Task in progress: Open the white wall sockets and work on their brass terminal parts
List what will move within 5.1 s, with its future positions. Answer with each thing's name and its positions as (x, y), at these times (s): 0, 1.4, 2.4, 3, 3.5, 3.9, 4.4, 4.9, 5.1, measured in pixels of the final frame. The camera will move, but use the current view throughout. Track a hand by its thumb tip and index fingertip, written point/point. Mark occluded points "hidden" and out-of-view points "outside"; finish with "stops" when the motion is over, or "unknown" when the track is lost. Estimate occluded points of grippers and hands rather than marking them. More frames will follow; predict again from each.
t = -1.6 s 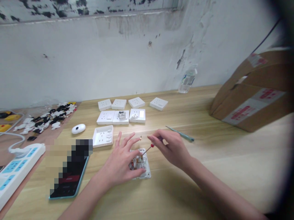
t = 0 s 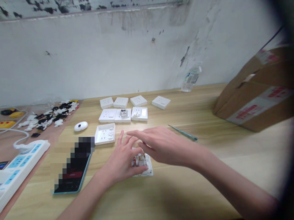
small metal contact piece: hidden (143, 137) (146, 157) (144, 158) (145, 158) (145, 158) hidden hidden hidden
right hand: (141, 144)/(127, 135) (146, 137)/(145, 139) (149, 158)/(148, 160) (148, 159)/(148, 162) (148, 158)/(148, 161) (148, 157)/(145, 158) (152, 158)/(147, 157) (140, 119)/(140, 114) (134, 116)/(136, 113)

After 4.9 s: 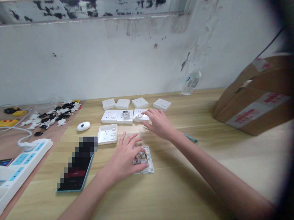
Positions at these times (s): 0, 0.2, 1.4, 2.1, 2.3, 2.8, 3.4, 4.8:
small white switch rocker piece: (140, 114) (139, 115) (148, 146) (148, 156) stops
left hand: (147, 165)/(146, 153) (148, 166)/(145, 153) (147, 156)/(145, 144) (146, 167)/(147, 150) (146, 165)/(146, 152) (145, 164)/(146, 152) (145, 164)/(144, 153) (137, 168)/(135, 154)
right hand: (143, 121)/(142, 116) (136, 118)/(138, 114) (150, 137)/(150, 144) (152, 156)/(148, 146) (150, 164)/(146, 152) (148, 163)/(142, 149) (160, 168)/(143, 160) (148, 163)/(143, 152)

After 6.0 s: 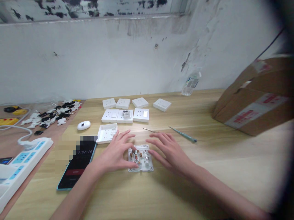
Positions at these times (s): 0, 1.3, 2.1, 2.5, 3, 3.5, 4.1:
grey inner socket module: (126, 114) (137, 143) (139, 148) stops
left hand: (137, 167)/(135, 153) (132, 134)/(136, 134) (138, 143)/(141, 140) stops
right hand: (150, 150)/(146, 142) (135, 149)/(132, 133) (138, 141)/(136, 141) (139, 140)/(138, 139) (140, 140)/(138, 140) (140, 140)/(140, 140) (140, 140)/(137, 140)

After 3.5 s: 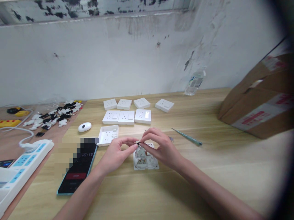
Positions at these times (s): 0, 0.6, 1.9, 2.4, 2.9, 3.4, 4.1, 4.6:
left hand: (138, 145)/(141, 141) (139, 146)/(141, 142) (137, 144)/(140, 142) (138, 147)/(144, 142) (139, 149)/(145, 142) (142, 162)/(143, 138) (144, 164)/(148, 146) (145, 166)/(148, 146)
right hand: (142, 143)/(142, 144) (143, 144)/(139, 143) (142, 144)/(139, 146) (143, 146)/(140, 146) (142, 147)/(141, 147) (145, 143)/(144, 143) (155, 131)/(151, 131) (152, 135)/(148, 137)

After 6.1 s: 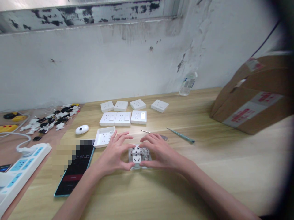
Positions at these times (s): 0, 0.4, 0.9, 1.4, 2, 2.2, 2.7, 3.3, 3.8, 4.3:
socket base with brass terminals: (140, 157) (140, 157) (140, 157) (140, 157) (141, 157) (141, 157) (141, 157) (139, 166) hidden hidden
white socket faceplate cover: (104, 137) (104, 137) (104, 137) (104, 137) (116, 136) (126, 151) (137, 151) (139, 153) stops
left hand: (133, 162)/(137, 148) (133, 162)/(138, 148) (134, 164)/(137, 148) (133, 165)/(138, 146) (108, 128)/(112, 128) (118, 135)/(122, 135) (129, 140)/(132, 135) (130, 168)/(134, 137) (131, 172)/(135, 142) (132, 173)/(135, 143)
right hand: (142, 165)/(139, 149) (139, 164)/(136, 149) (139, 165)/(137, 149) (139, 165)/(138, 150) (142, 148)/(139, 137) (139, 163)/(137, 132) (140, 165)/(137, 134) (150, 165)/(139, 140) (151, 167)/(139, 143) (151, 169)/(140, 143)

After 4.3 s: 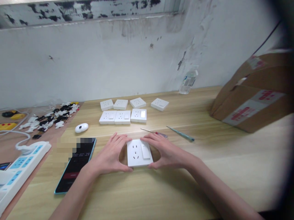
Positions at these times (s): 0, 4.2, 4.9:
green tester screwdriver: (181, 134) hidden (168, 128)
white socket faceplate cover: (140, 153) (138, 151) (133, 143)
left hand: (132, 171)/(135, 141) (130, 161)/(132, 140) (130, 153)/(132, 137)

